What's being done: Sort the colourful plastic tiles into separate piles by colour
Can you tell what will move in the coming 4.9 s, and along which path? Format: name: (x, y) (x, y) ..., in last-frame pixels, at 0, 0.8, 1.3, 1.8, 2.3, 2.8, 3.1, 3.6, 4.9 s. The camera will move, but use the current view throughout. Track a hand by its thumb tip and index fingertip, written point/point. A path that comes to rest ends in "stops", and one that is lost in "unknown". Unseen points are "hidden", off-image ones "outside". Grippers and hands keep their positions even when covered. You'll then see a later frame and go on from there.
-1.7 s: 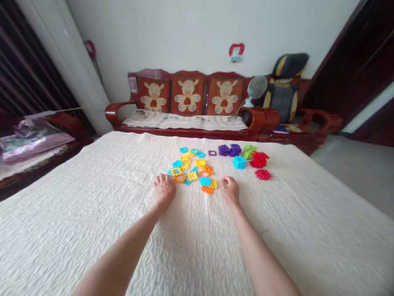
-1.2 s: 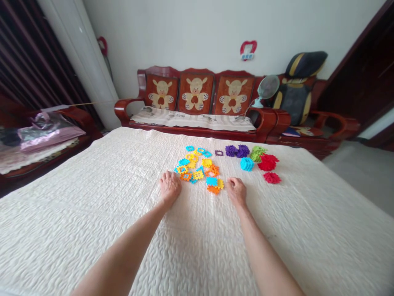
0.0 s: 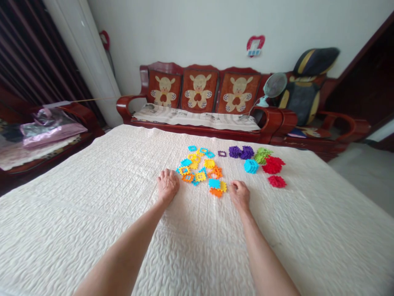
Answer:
solid blue square tile: (186, 163) (186, 163) (184, 163) (216, 171) (234, 189) (236, 190) (235, 189) (233, 189) (229, 190)
orange window tile: (188, 178) (188, 178) (188, 178) (188, 178) (188, 178) (188, 178) (188, 178) (188, 178) (192, 186)
left hand: (176, 176)/(175, 176) (176, 176)/(175, 175) (176, 176)/(175, 175) (175, 176)/(175, 174) (180, 188)/(179, 185) stops
right hand: (232, 185)/(230, 184) (209, 169)/(205, 167) (189, 165)/(186, 165) (221, 173)/(219, 172) (238, 194)/(238, 188) (238, 199)/(243, 186) (236, 197)/(240, 187) (234, 195)/(238, 188) (196, 194)/(191, 189)

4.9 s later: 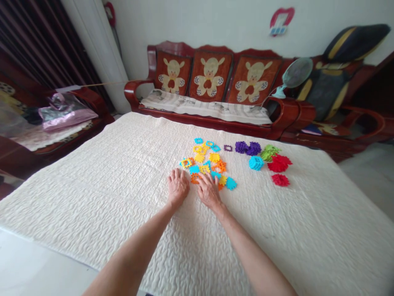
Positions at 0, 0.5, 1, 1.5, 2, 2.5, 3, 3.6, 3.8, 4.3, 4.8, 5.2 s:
blue open-frame tile: (183, 164) (183, 164) (183, 164) (182, 161) (219, 165) (232, 174) (232, 173) (260, 159) stops
left hand: (185, 179)/(185, 175) (185, 179)/(185, 175) (185, 179)/(185, 175) (184, 179)/(184, 172) (185, 179)/(185, 175) (185, 179)/(185, 175) (186, 171)/(185, 171) stops
right hand: (199, 186)/(195, 181) (190, 171)/(185, 165) (192, 163)/(190, 162) (181, 164)/(181, 158) (218, 169)/(218, 159) (230, 175)/(236, 169) (228, 175)/(236, 170) (258, 159)/(264, 156) (257, 160)/(263, 156) (257, 168)/(264, 162) (244, 180)/(241, 176) (244, 179)/(241, 176)

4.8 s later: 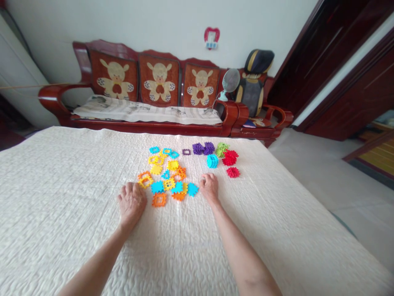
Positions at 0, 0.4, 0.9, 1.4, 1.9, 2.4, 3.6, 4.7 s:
blue tile with small cut-out: (155, 150) (155, 150) (155, 150) (154, 149) (186, 164) (200, 179) (203, 179) (215, 155)
left hand: (142, 189)/(141, 189) (140, 189)/(141, 188) (139, 190)/(141, 185) (138, 191)/(140, 184) (139, 189)/(142, 187) (136, 196)/(136, 192) stops
right hand: (205, 180)/(202, 177) (205, 180)/(202, 178) (170, 157)/(166, 155) (157, 152)/(153, 148) (185, 170)/(187, 161) (199, 183)/(203, 176) (201, 183)/(206, 176) (214, 157)/(220, 153)

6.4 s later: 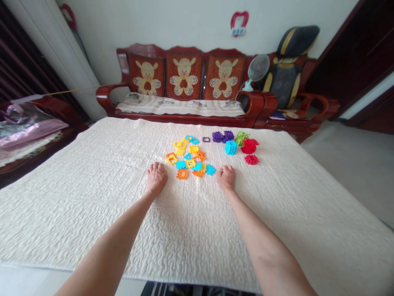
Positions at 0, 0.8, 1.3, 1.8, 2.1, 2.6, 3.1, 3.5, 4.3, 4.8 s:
left hand: (163, 169)/(164, 167) (162, 170)/(164, 168) (163, 170)/(164, 168) (162, 169)/(164, 167) (162, 169)/(164, 167) (162, 166)/(164, 166) (163, 157)/(165, 157) stops
right hand: (221, 171)/(218, 169) (222, 171)/(219, 169) (222, 171)/(219, 169) (222, 171)/(219, 169) (222, 171)/(219, 169) (222, 170)/(219, 169) (222, 170)/(219, 169) (223, 171)/(220, 169) (222, 171)/(220, 170) (192, 142)/(190, 136)

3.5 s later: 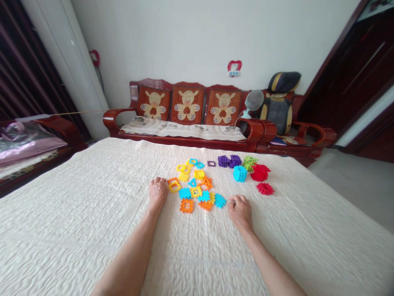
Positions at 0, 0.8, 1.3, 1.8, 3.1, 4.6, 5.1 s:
blue window tile: (193, 161) (193, 161) (193, 161) (195, 159) (240, 168) (240, 169) hidden
blue cut-out tile: (199, 165) (199, 165) (199, 165) (199, 165) (199, 165) (199, 164) (235, 163)
right hand: (233, 202)/(230, 200) (233, 203)/(230, 200) (196, 165)/(194, 160) (194, 163)/(194, 156) (239, 170)/(244, 166) (199, 168)/(200, 164) (232, 164)/(237, 159)

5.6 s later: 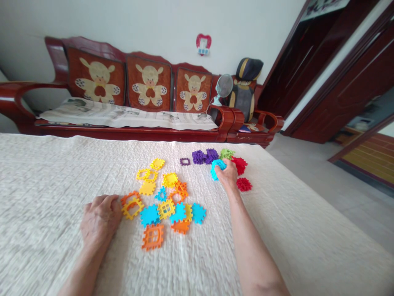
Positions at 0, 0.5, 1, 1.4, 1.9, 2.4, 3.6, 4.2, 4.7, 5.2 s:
solid blue square tile: (150, 216) (150, 216) (150, 216) (150, 216) (156, 189) (168, 181) (199, 176) (197, 186) (197, 187) (216, 165)
yellow window tile: (166, 209) (166, 209) (166, 209) (166, 209) (161, 204) (156, 210) stops
right hand: (217, 165)/(222, 160) (218, 163)/(224, 156) (171, 189)/(164, 189) (162, 205)/(152, 199) (159, 197)/(153, 187) (171, 187)/(166, 179) (200, 179)/(198, 177) (200, 191)/(198, 178) (197, 193)/(199, 185) (216, 172)/(220, 163)

